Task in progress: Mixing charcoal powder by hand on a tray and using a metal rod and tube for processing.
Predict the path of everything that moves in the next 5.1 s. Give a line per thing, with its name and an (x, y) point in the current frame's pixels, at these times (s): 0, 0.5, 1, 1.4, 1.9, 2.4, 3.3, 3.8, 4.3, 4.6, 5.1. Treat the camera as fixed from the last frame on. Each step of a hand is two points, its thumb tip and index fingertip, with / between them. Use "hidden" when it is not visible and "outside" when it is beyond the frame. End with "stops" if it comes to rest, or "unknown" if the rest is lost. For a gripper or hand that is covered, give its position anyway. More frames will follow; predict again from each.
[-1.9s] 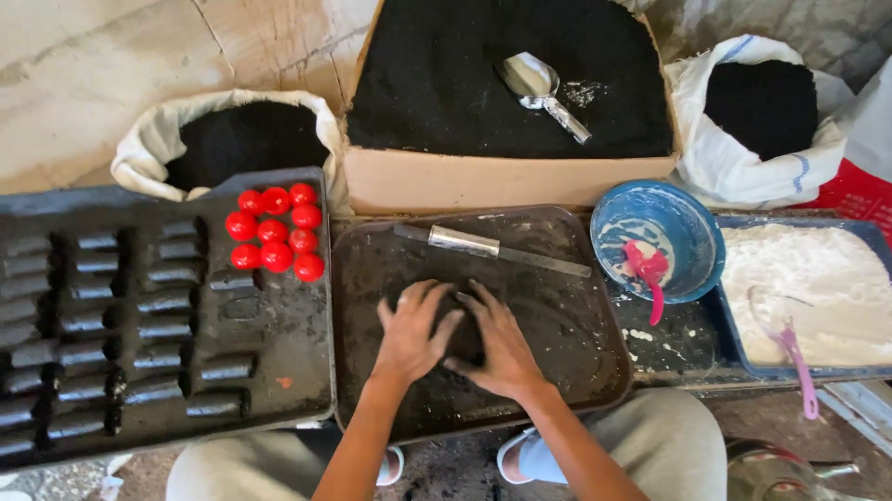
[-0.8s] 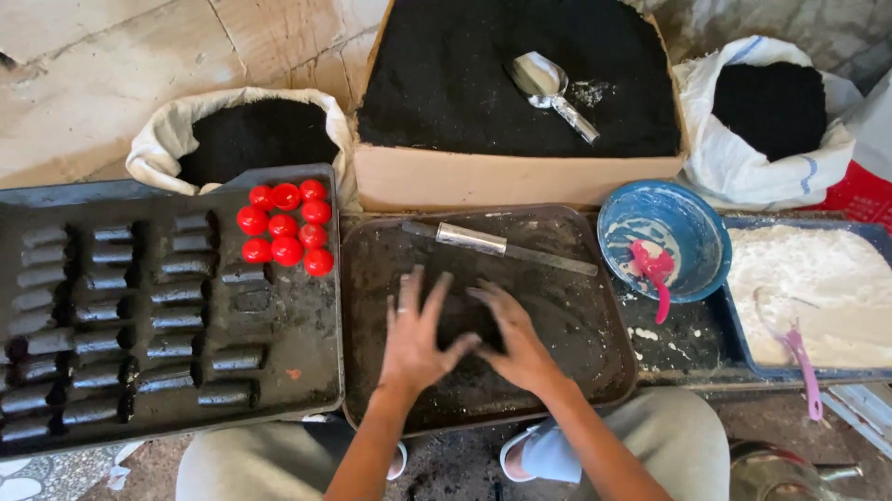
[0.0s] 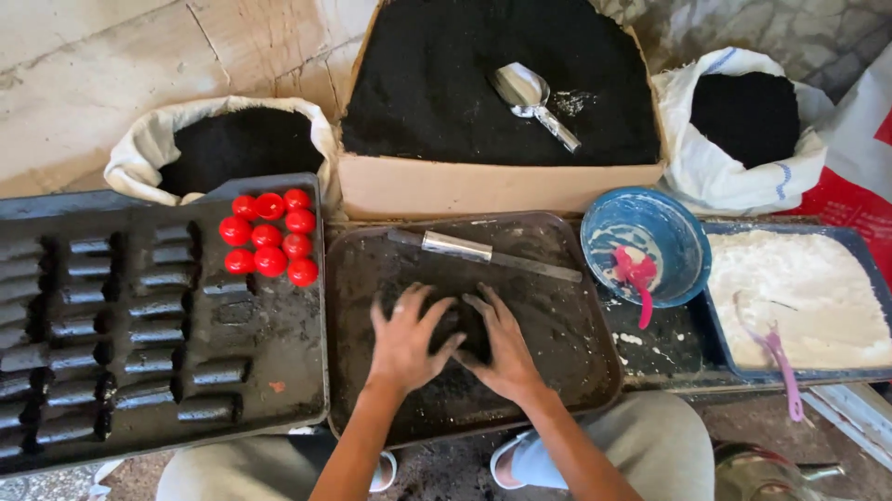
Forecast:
shiny metal tube: (457, 246) (457, 246) (457, 246) (457, 246) (457, 246) (457, 246) (457, 246) (456, 258) (435, 271) (348, 234) (378, 292)
long dark metal rod: (492, 256) (492, 256) (492, 256) (492, 256) (492, 256) (492, 256) (492, 256) (489, 275) (454, 288) (446, 297) (503, 295)
black charcoal mixture: (461, 328) (403, 302) (400, 301) (414, 330) (421, 323) (414, 320) (423, 346) stops
left hand: (456, 339)/(451, 300) (408, 298)/(399, 266) (396, 297)/(390, 272) (405, 317)/(401, 280) (415, 309)/(414, 282) (410, 300)/(412, 284) (413, 314)/(398, 279) (414, 290)/(413, 274) (441, 259)/(418, 257) (354, 218)/(332, 224) (383, 295)/(336, 287)
right hand: (457, 348)/(465, 292) (397, 330)/(390, 291) (403, 317)/(395, 304) (420, 373)/(412, 300) (414, 373)/(416, 294) (399, 337)/(402, 301) (478, 288)/(473, 244) (496, 295)/(506, 264) (480, 303)/(481, 291) (484, 334)/(511, 290) (516, 316)/(515, 292)

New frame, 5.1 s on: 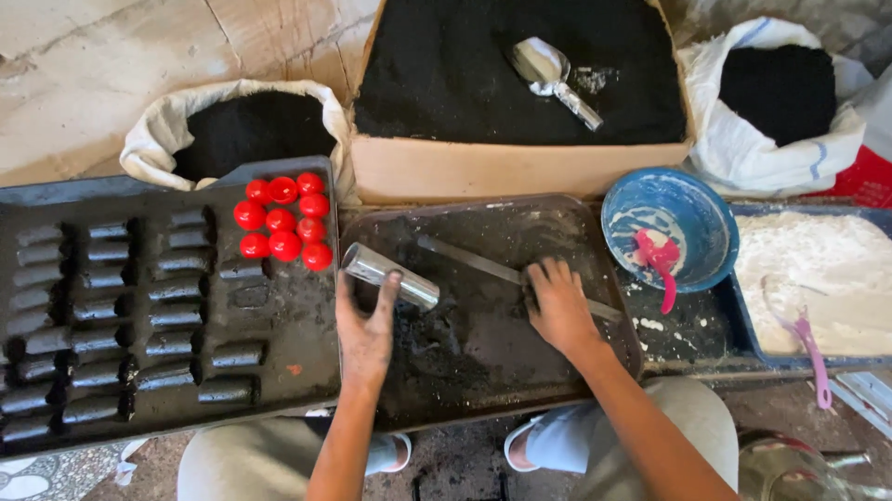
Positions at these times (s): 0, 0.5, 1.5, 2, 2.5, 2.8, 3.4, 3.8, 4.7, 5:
shiny metal tube: (392, 276) (400, 292) (482, 320) (468, 318) (475, 316) (483, 312) (508, 323) (512, 328) (532, 365) (567, 384)
black charcoal mixture: (432, 338) (443, 345) (554, 315) (574, 335) (583, 319) (593, 320) (582, 308) (557, 327) (549, 316) (571, 315)
left hand: (397, 278)/(349, 272) (390, 299)/(355, 286) (466, 307)/(448, 301) (437, 296)/(468, 296) (459, 284)/(422, 311) (464, 284)/(422, 305) (526, 329)/(502, 300) (524, 335)/(506, 306) (541, 363)/(542, 345) (524, 424)/(560, 367)
right hand: (531, 300)/(531, 276) (472, 331)/(467, 305) (550, 265)/(540, 298) (526, 302)/(532, 286) (550, 310)/(550, 289) (551, 312)/(552, 292) (545, 297)/(551, 279) (526, 325)/(520, 298) (527, 284)/(530, 276) (556, 281)/(584, 264)

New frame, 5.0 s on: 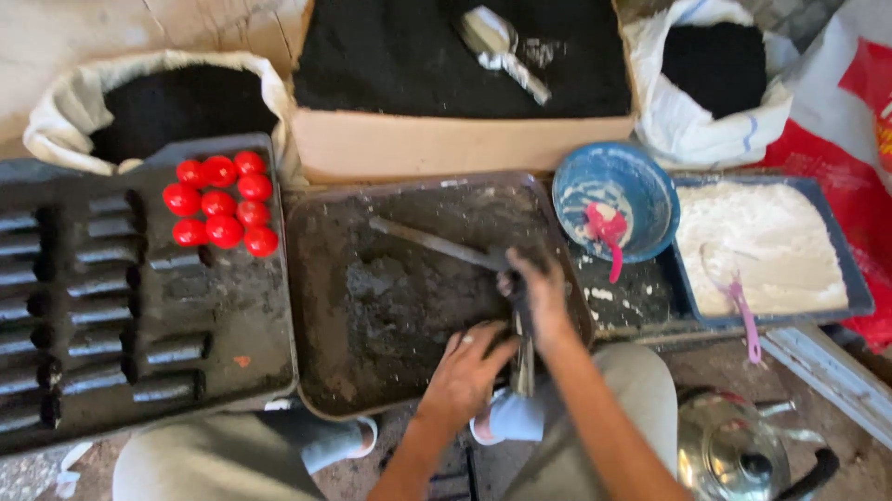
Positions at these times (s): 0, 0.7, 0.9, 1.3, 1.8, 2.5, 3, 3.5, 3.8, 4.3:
shiny metal tube: (523, 356) (464, 317) (464, 320) stops
black charcoal mixture: (516, 283) (493, 307) (487, 312) (487, 319) (395, 288) (405, 253) (472, 253) (461, 248) (484, 237) (474, 296)
left hand: (484, 398)/(516, 340) (478, 331)/(472, 307) (474, 332)/(468, 305) (471, 329)/(463, 307) (472, 333)/(457, 307) (471, 332)/(460, 318) (472, 332)/(464, 315) (474, 333)/(462, 316) (472, 336)/(464, 313) (470, 336)/(455, 309)
right hand: (508, 254)/(537, 237) (480, 313)/(473, 294) (481, 324)/(467, 301) (487, 339)/(465, 299) (397, 288)/(374, 255) (392, 269)/(392, 256) (455, 212)/(437, 227) (432, 241)/(442, 256) (461, 227)/(464, 263) (457, 301)/(449, 291)

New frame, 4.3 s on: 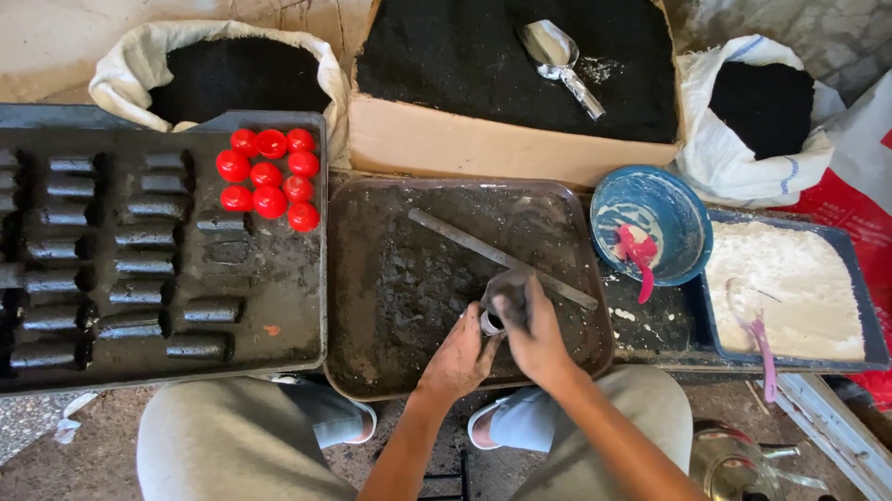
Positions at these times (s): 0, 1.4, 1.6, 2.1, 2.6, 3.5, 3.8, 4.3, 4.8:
black charcoal mixture: (509, 296) (427, 290) (427, 290) (427, 290) (427, 290) (450, 289) (518, 276) (535, 323) (560, 302)
right hand: (499, 299)/(492, 288) (539, 348)/(522, 328) (524, 363)/(525, 351) (527, 356)/(519, 343) (513, 304)/(507, 289) (464, 290)/(463, 292) (492, 295)/(487, 278) (519, 339)/(514, 319) (543, 311)/(535, 302)

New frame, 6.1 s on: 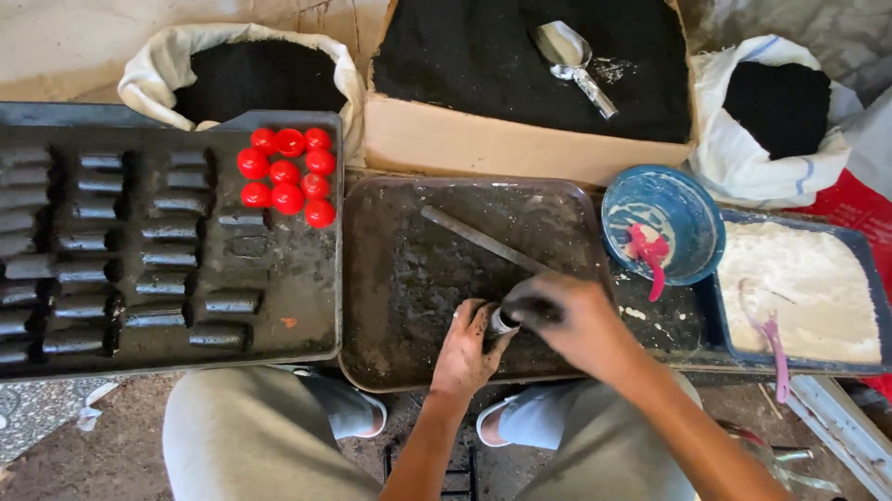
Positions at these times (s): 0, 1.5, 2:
black charcoal mixture: (531, 308) (440, 291) (440, 291)
right hand: (514, 316)/(505, 303) (535, 356)/(520, 325) (528, 357)/(531, 342)

